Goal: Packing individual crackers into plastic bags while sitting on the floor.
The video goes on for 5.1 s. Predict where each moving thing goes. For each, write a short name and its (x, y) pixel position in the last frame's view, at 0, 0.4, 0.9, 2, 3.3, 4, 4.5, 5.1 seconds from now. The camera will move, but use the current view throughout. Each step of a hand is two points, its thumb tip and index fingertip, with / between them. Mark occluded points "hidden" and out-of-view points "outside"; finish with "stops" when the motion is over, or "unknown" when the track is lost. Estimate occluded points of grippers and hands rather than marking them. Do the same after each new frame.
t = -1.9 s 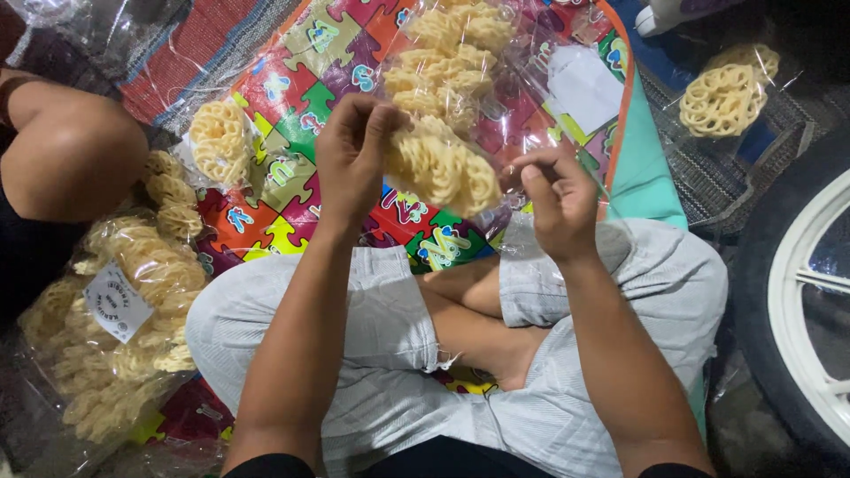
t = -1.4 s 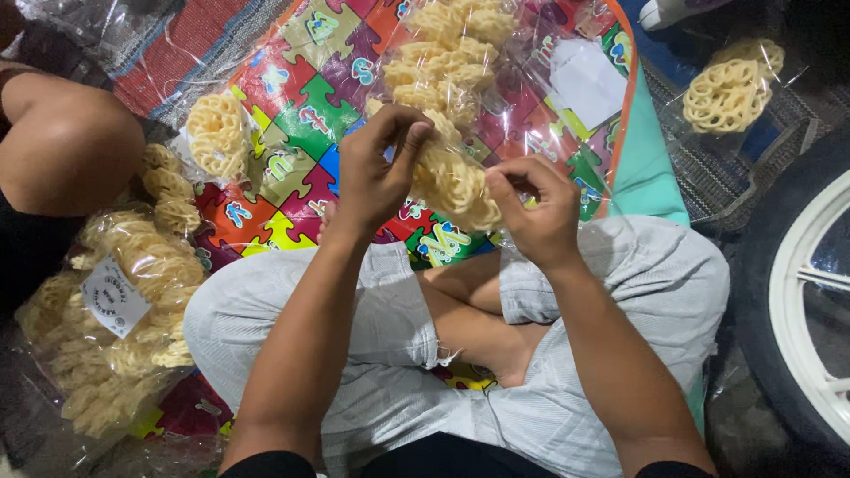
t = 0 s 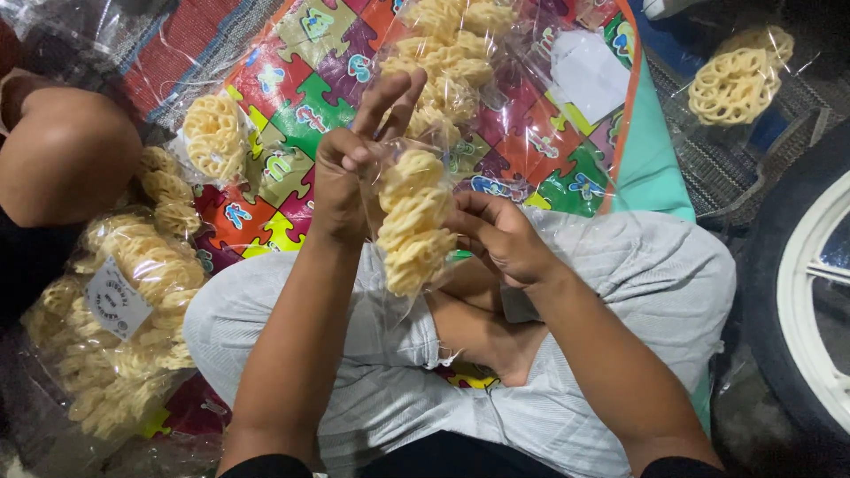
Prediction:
small clear packet of crackers: (414, 222) (413, 167) (462, 158) (401, 134) (401, 134) (401, 134) (401, 134) hidden
small clear packet of crackers: hidden hidden hidden (812, 199) (552, 181) (454, 143) (452, 167) (401, 149)
large clear bag of cracker packets: (449, 73) (449, 73) (449, 73) (449, 73) (449, 73) (449, 73) (436, 109) (418, 104)
left hand: (357, 160)/(361, 163) (296, 120)/(330, 140) (394, 121)/(398, 104) (561, 277)/(574, 240) (567, 273)/(585, 261) (365, 131)/(343, 139) (381, 172)/(379, 164) (368, 149)/(394, 155)
right hand: (452, 213)/(454, 217) (461, 220)/(462, 181) (531, 159)/(537, 147) (731, 237)/outside (560, 199)/(579, 151) (487, 164)/(486, 136) (471, 199)/(476, 161) (410, 193)/(414, 154)

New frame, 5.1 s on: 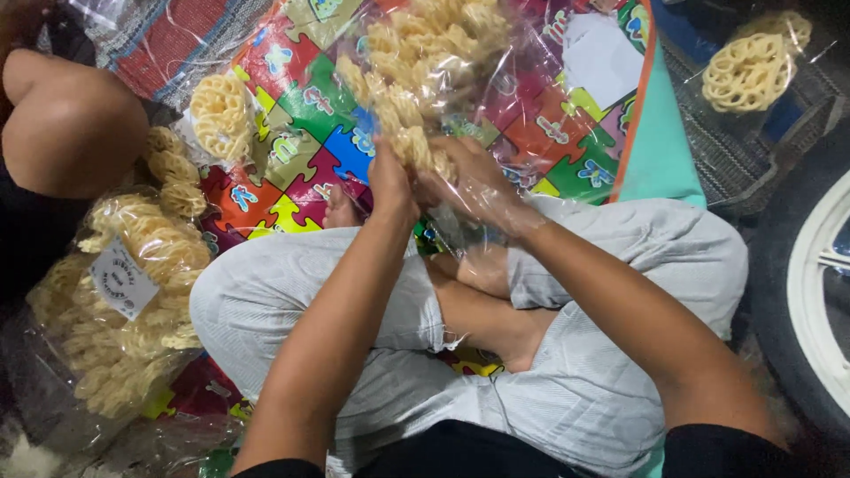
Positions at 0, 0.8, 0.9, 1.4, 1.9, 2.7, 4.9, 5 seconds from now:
small clear packet of crackers: (412, 133) (401, 145) (398, 146) (393, 144) (382, 145) (429, 106) (430, 85) (430, 85)
large clear bag of cracker packets: (438, 77) (436, 78) (437, 85) (438, 79) (434, 87) (498, 74) (502, 80) (503, 81)
left hand: (378, 134)/(403, 141) (509, 286)/(496, 250) (503, 270)/(473, 225) (467, 208)/(429, 168) (464, 190)/(422, 181) (456, 127)/(416, 130) (436, 222)/(390, 189) (425, 219)/(399, 189)
right hand: (420, 177)/(424, 139) (424, 139)/(424, 126) (419, 138)/(420, 122) (406, 116)/(415, 122) (408, 133)/(410, 132) (461, 110)/(462, 107) (444, 150)/(437, 115) (439, 142)/(426, 127)

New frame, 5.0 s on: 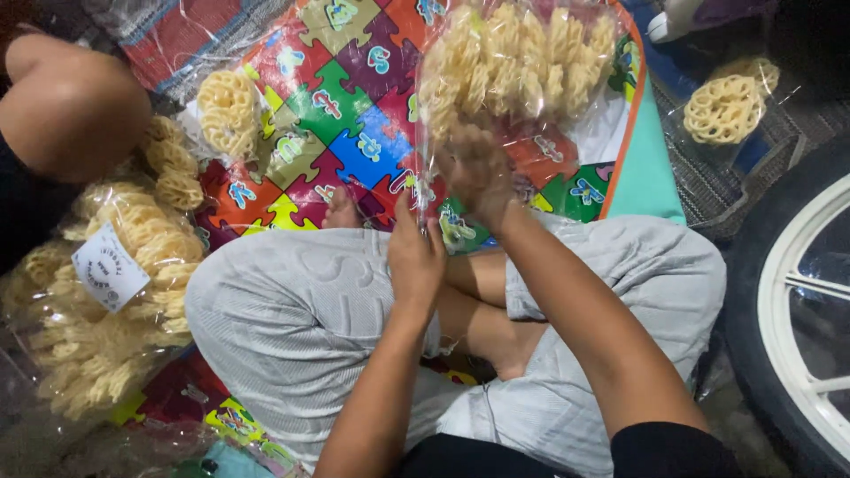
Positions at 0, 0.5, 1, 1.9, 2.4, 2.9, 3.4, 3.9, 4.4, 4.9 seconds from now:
large clear bag of cracker packets: (515, 90) (511, 83) (505, 74) (506, 75) (504, 74) (504, 80) (515, 74) (511, 81) (496, 85) (503, 87)
left hand: (428, 219)/(405, 188) (425, 223)/(418, 200) (434, 212)/(412, 178) (439, 192)/(423, 148) (444, 191)/(427, 149) (472, 214)/(452, 176) (429, 68)/(384, 62) (433, 80)/(416, 78) (437, 89)/(417, 87) (443, 91)/(406, 96)
right hand: (443, 148)/(434, 131) (445, 116)/(423, 92) (415, 108)/(417, 75) (435, 102)/(418, 85) (441, 94)/(420, 73) (453, 99)/(442, 84) (479, 122)/(471, 96) (554, 113)/(592, 92) (506, 126)/(497, 124) (474, 129)/(486, 117)

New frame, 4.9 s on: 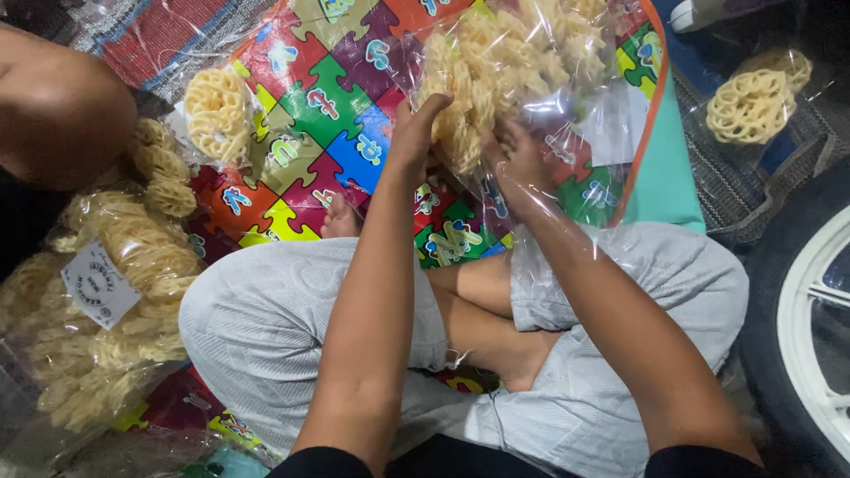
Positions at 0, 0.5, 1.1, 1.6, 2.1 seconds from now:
right hand: (483, 132)/(495, 117) (474, 125)/(500, 113) (502, 126)/(539, 119) (511, 119)/(541, 90) (528, 116)/(553, 82)

